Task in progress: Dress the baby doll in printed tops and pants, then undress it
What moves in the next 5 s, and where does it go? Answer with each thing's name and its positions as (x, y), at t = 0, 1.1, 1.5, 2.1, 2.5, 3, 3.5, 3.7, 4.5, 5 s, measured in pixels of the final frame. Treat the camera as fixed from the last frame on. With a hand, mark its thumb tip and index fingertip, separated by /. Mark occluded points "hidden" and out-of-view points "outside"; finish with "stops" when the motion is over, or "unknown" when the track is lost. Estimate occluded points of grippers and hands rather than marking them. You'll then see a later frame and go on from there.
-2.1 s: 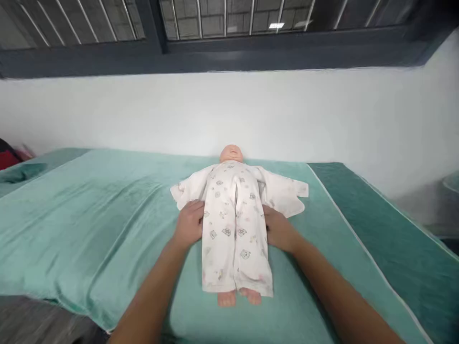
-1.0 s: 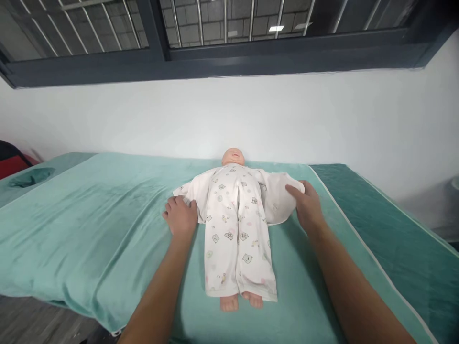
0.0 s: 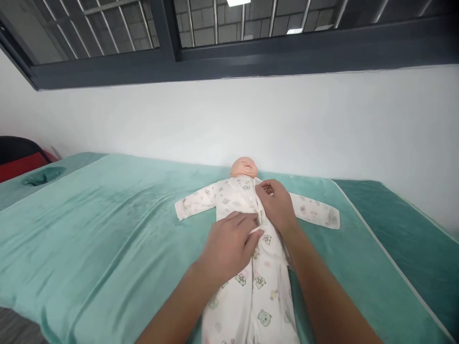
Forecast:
white printed baby top: (242, 204) (245, 212) stops
left hand: (260, 228)/(262, 230) (241, 176)/(244, 177) (241, 178)/(242, 178) (242, 177)/(242, 179) (240, 178)/(240, 180) (242, 180)/(240, 183) (240, 181)/(242, 177) (239, 179)/(246, 178) (238, 188)/(241, 192) (245, 191)/(243, 195)
right hand: (258, 186)/(259, 188) (246, 174)/(245, 180) (247, 177)/(246, 182) (247, 178)/(246, 183) (245, 180)/(244, 180) (246, 185)/(244, 180) (251, 180)/(247, 181) (251, 179)/(246, 181) (246, 201)/(252, 196) (250, 191)/(251, 194)

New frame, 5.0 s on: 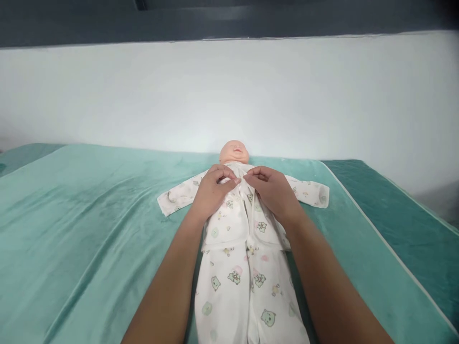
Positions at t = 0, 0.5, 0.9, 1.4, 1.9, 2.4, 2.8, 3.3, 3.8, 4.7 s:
left hand: (239, 179)/(237, 183) (240, 176)/(239, 182) (240, 176)/(240, 187) (240, 180)/(239, 188) (238, 173)/(245, 163) (234, 175)/(239, 164) (236, 174)/(241, 167) (244, 196)/(238, 201) (241, 199)/(237, 204) (247, 197)/(243, 199)
right hand: (246, 178)/(246, 182) (243, 181)/(244, 178) (239, 188)/(241, 182) (238, 190)/(239, 182) (239, 186)/(239, 178) (240, 178)/(235, 170) (244, 177)/(236, 171) (250, 207)/(265, 211) (248, 209)/(258, 211) (245, 190)/(253, 207)

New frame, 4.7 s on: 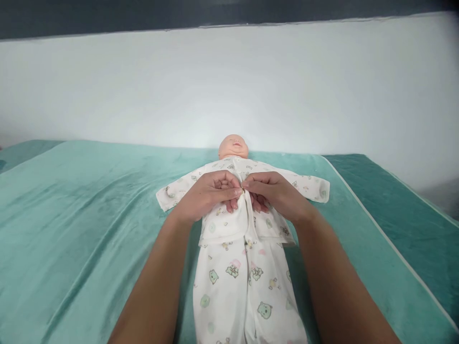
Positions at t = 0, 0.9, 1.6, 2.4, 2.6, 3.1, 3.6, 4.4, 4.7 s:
left hand: (244, 191)/(240, 194) (248, 194)/(240, 192) (238, 196)/(232, 190) (223, 174)/(224, 172) (214, 168)/(217, 166) (232, 178)/(241, 163) (235, 175)/(237, 161) (233, 172)/(235, 160) (196, 190)/(200, 174)
right hand: (242, 184)/(251, 201) (242, 175)/(247, 191) (241, 175)/(245, 190) (255, 164)/(255, 177) (242, 175)/(238, 189) (232, 183)/(242, 197) (249, 171)/(246, 165) (244, 173)/(239, 162) (273, 180)/(272, 170)

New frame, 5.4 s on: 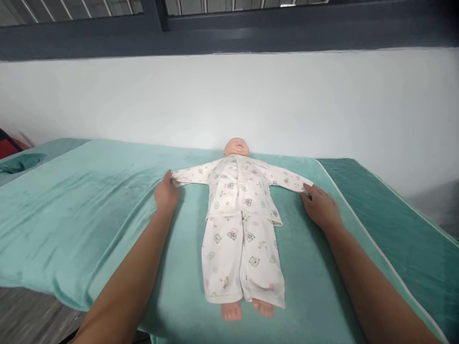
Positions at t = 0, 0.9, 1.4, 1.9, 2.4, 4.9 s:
white printed baby pants: (242, 255) (242, 255) (241, 250) (244, 259) (242, 253) (238, 245)
left hand: (170, 181)/(169, 172) (182, 213)/(186, 198) (216, 313)/(212, 282) (211, 315)/(214, 304) (212, 315)/(213, 298) unknown
right hand: (303, 193)/(305, 185) (295, 260)/(293, 238) (276, 317)/(272, 296) (276, 340)/(266, 316) (250, 320)/(239, 322) outside/(179, 319)

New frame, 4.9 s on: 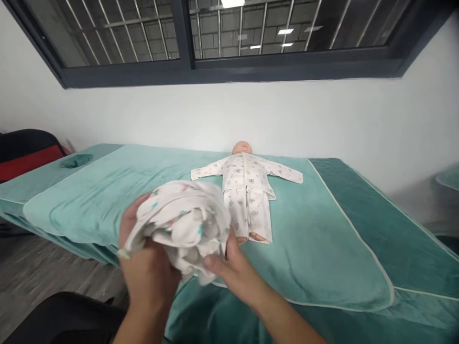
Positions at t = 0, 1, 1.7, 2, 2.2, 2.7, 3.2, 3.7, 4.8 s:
bundled white garment with teal print: (184, 227) (311, 200) (316, 198) stops
left hand: (178, 212)/(164, 190) (229, 176)/(232, 168) (239, 152)/(243, 151) (239, 151)/(241, 151) (239, 152)/(243, 151) (238, 152)/(244, 150) (239, 153)/(247, 152) (239, 152)/(244, 151) (239, 156)/(245, 155)
right hand: (208, 261)/(215, 219) (317, 197)/(324, 191) (247, 152)/(245, 150) (246, 153)/(243, 151) (247, 154)/(243, 150) (246, 156)/(242, 149) (246, 155)/(243, 149) (248, 154)/(245, 148) (249, 161)/(243, 157)

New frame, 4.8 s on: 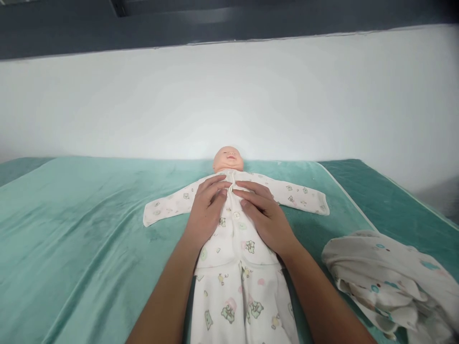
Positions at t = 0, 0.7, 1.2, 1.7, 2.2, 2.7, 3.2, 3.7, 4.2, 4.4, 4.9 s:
left hand: (225, 191)/(235, 187) (224, 194)/(239, 191) (226, 193)/(238, 191) (234, 195)/(237, 190) (233, 197)/(235, 195) (237, 196)/(235, 193) (239, 206)/(235, 214) (236, 212)/(234, 217) (239, 217)/(236, 221) (238, 217)/(237, 221) (233, 218)/(234, 221)
right hand: (244, 202)/(231, 193) (243, 203)/(235, 188) (244, 202)/(240, 195) (244, 201)/(239, 186) (242, 203)/(238, 194) (242, 204)/(242, 196) (252, 192)/(253, 197) (242, 202)/(243, 217) (241, 205)/(241, 217) (241, 208)/(242, 219) (239, 213)/(240, 224)

